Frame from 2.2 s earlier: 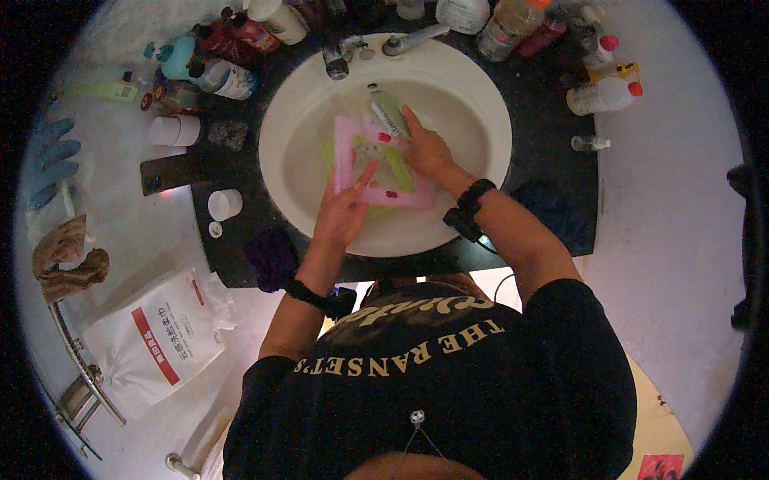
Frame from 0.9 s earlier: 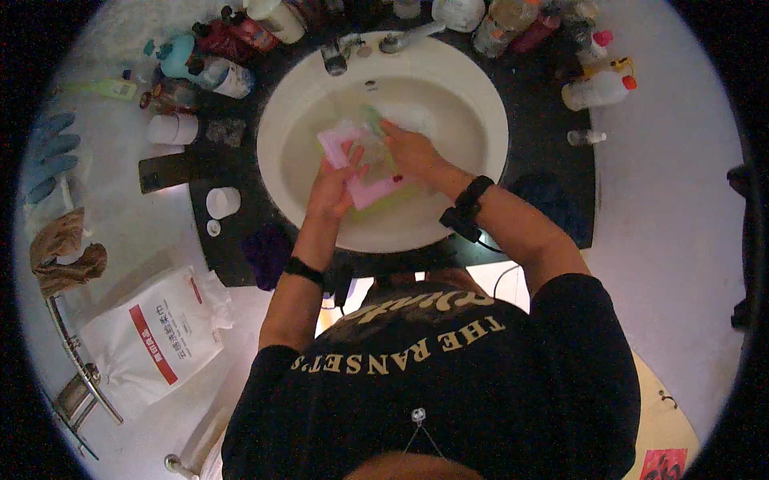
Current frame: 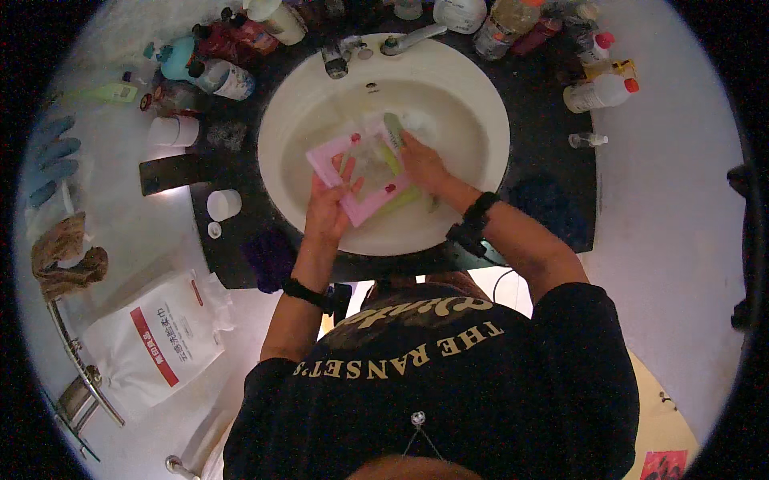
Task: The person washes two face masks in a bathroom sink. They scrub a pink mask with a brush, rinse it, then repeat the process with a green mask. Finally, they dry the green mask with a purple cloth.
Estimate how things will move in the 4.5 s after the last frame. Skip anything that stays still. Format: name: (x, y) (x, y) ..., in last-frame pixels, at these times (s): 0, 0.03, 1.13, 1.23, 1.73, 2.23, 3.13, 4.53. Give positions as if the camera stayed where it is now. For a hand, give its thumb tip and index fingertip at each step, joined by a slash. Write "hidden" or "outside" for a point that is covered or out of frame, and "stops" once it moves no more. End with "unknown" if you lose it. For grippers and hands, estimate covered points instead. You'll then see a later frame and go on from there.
pink rectangular plastic frame: (362, 168) (357, 171) (378, 132) (373, 139) (308, 168) (327, 135) (385, 120) (389, 153)
green scrub brush: (398, 137) (393, 140) (449, 151) (452, 149) (378, 139) (395, 97) (459, 107) (353, 129)
left hand: (345, 185)/(325, 151) (344, 185)/(323, 153) (345, 115)/(353, 105) (332, 122)/(341, 110) (255, 171)/(262, 154) (280, 154)/(287, 145) (324, 122)/(327, 109) (344, 153)/(356, 141)
right hand: (392, 171)/(383, 145) (389, 171)/(381, 145) (454, 176)/(463, 143) (454, 171)/(464, 140) (365, 152)/(363, 144) (385, 116)/(384, 108) (446, 120)/(446, 109) (367, 150)/(359, 119)

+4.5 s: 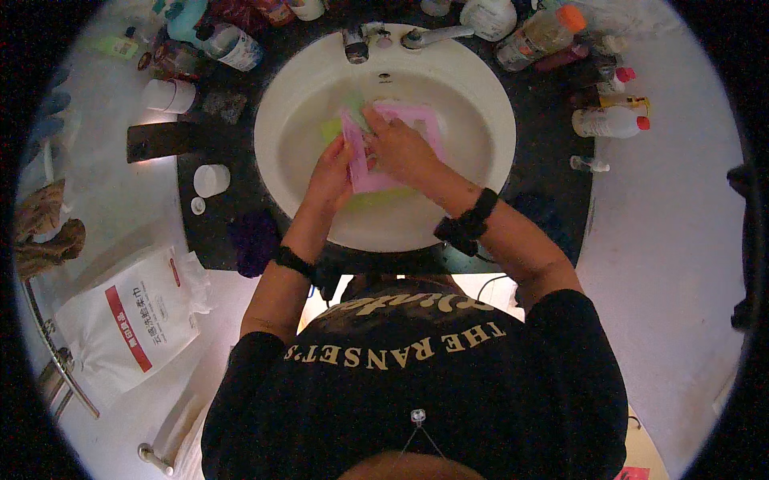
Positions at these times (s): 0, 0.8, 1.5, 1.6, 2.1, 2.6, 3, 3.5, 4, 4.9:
pink rectangular plastic frame: (392, 146) (371, 143) (389, 132) (403, 126) (385, 119) (317, 138) (327, 129) (360, 144) (339, 115) (393, 117)
green scrub brush: (361, 118) (423, 122) (419, 120) (446, 124) (455, 133) (429, 129) (398, 157) (394, 171) stops
left hand: (347, 140)/(359, 130) (326, 136)/(338, 129) (335, 127)/(348, 121) (345, 111)/(359, 108) (339, 97)/(352, 93) (256, 141)/(266, 132) (281, 136)/(288, 126) (371, 207)/(380, 189) (291, 121)/(291, 104) (364, 38)/(379, 27)
right hand: (371, 141)/(368, 108) (411, 131)/(419, 107) (422, 140)/(422, 106) (451, 144)/(455, 110) (456, 157)/(462, 122) (432, 153)/(437, 118) (403, 170)/(412, 140) (389, 134)/(379, 116) (363, 112)/(354, 97) (409, 132)/(408, 105)

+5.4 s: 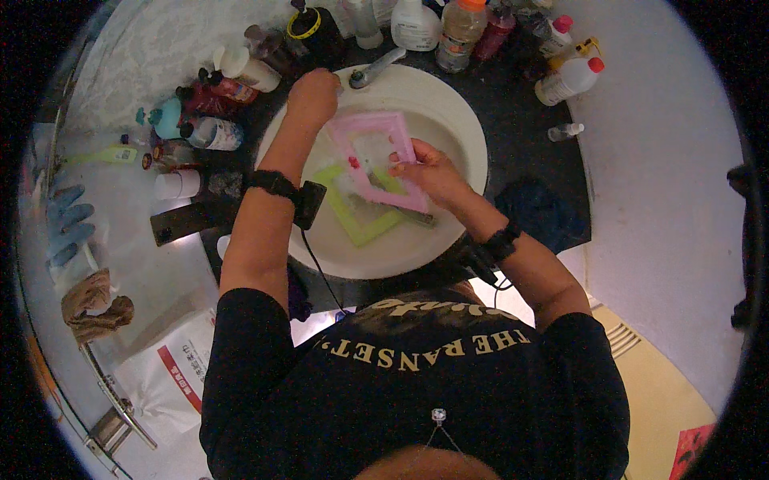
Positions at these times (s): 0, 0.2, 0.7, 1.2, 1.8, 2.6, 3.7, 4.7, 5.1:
pink rectangular plastic frame: (379, 161) (388, 160) (403, 162) (389, 163) (481, 132) (529, 190) (527, 183) stops
green scrub brush: (387, 204) (387, 204) (387, 204) (387, 204) (387, 204) (387, 204) (379, 178) (364, 170) (360, 167)
left hand: (327, 92)/(333, 89) (334, 91)/(336, 90) (335, 88)/(337, 85) (281, 90)/(282, 71) (333, 218)/(310, 202) (351, 218)/(334, 209) (338, 207)/(328, 201) (360, 219)/(366, 216) (349, 214)/(344, 205)
right hand: (397, 169)/(391, 144) (410, 169)/(405, 143) (426, 174)/(421, 145) (432, 190)/(413, 167) (510, 162)/(514, 137) (560, 182)/(573, 160) (404, 185)/(393, 173) (386, 197)/(367, 180) (378, 198)/(362, 181)

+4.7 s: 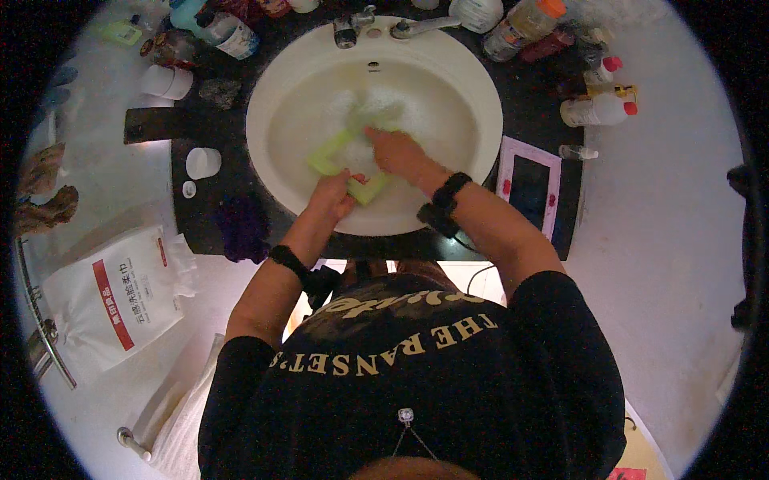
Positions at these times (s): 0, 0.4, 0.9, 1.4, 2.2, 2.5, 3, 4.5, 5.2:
green rectangular plastic frame: (354, 158) (353, 158) (346, 151) (360, 159) (378, 149) (385, 148) (397, 151) (393, 166) (385, 161)
green scrub brush: (368, 121) (365, 117) (370, 114) (385, 115) (356, 117) (348, 144) (352, 157) (366, 127) (375, 113)
left hand: (346, 169)/(352, 168) (337, 161)/(334, 150) (326, 148)/(325, 138) (325, 152)/(326, 141) (343, 155)/(349, 147) (348, 168)/(354, 155) (350, 160)/(357, 148) (357, 161)/(354, 143) (364, 180)/(363, 175)
right hand: (382, 154)/(367, 132) (373, 153)/(361, 131) (378, 148)/(374, 125) (403, 143)/(396, 119) (378, 140)/(363, 117) (373, 167)/(357, 146) (390, 165)/(371, 146) (386, 153)/(370, 129) (388, 143)/(376, 124)

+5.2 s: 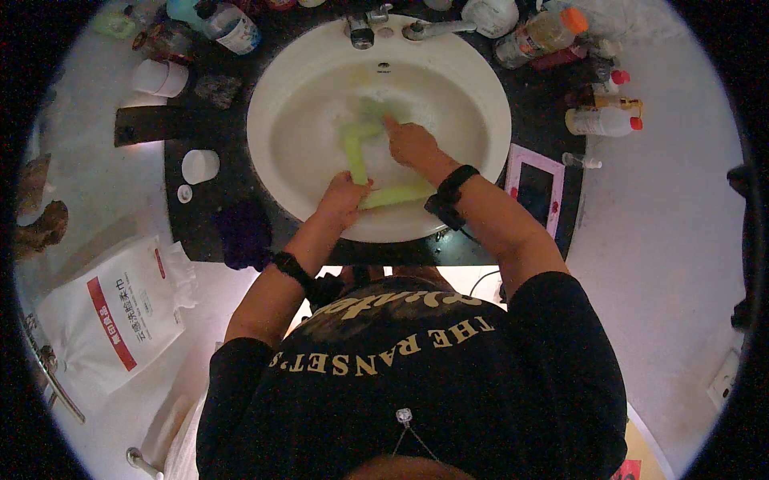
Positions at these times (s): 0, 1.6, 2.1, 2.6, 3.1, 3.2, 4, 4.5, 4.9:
green rectangular plastic frame: (390, 164) (384, 151) (381, 159) (366, 160) (371, 156) (383, 166) (384, 152) (392, 153) (395, 161)
green scrub brush: (381, 115) (355, 154) (383, 121) (367, 128) (330, 156) (365, 127) (343, 152) (358, 143) (376, 126)
left hand: (369, 184)/(367, 178) (343, 167)/(345, 149) (344, 169)/(348, 151) (350, 170)/(336, 146) (343, 166)/(339, 143) (347, 166)/(351, 149) (344, 165)/(346, 157) (352, 171)/(355, 159) (351, 163)/(356, 154)
right hand: (394, 146)/(382, 125) (392, 161)/(373, 139) (401, 149)/(386, 123) (386, 161)/(373, 132) (368, 166)/(347, 145) (387, 151)/(370, 129) (375, 160)/(357, 140) (388, 169)/(370, 146) (400, 150)/(384, 126)

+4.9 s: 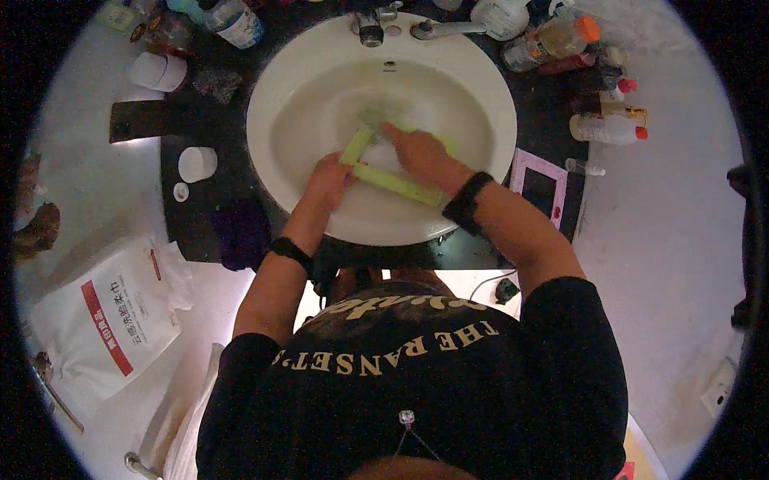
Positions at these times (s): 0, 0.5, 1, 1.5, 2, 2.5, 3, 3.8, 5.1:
green rectangular plastic frame: (398, 162) (369, 165) (378, 163) (391, 162) (389, 153) (368, 143) (362, 157) (381, 153) (347, 155)
green scrub brush: (380, 126) (375, 120) (344, 150) (366, 124) (383, 112) (427, 118) (392, 111) (356, 178) (428, 119)
left hand: (353, 163)/(357, 154) (355, 164)/(341, 152) (361, 159)/(362, 149) (361, 193)/(364, 176) (349, 176)/(348, 155) (371, 194)/(379, 168) (334, 167)/(323, 149) (327, 144)/(320, 135) (325, 154)/(312, 139)
right hand: (403, 151)/(387, 126) (386, 150)/(373, 122) (378, 173)/(356, 153) (386, 152)/(367, 129) (404, 129)/(392, 110) (450, 147)/(439, 119) (400, 148)/(394, 122) (390, 208)/(371, 185) (421, 143)/(425, 118)

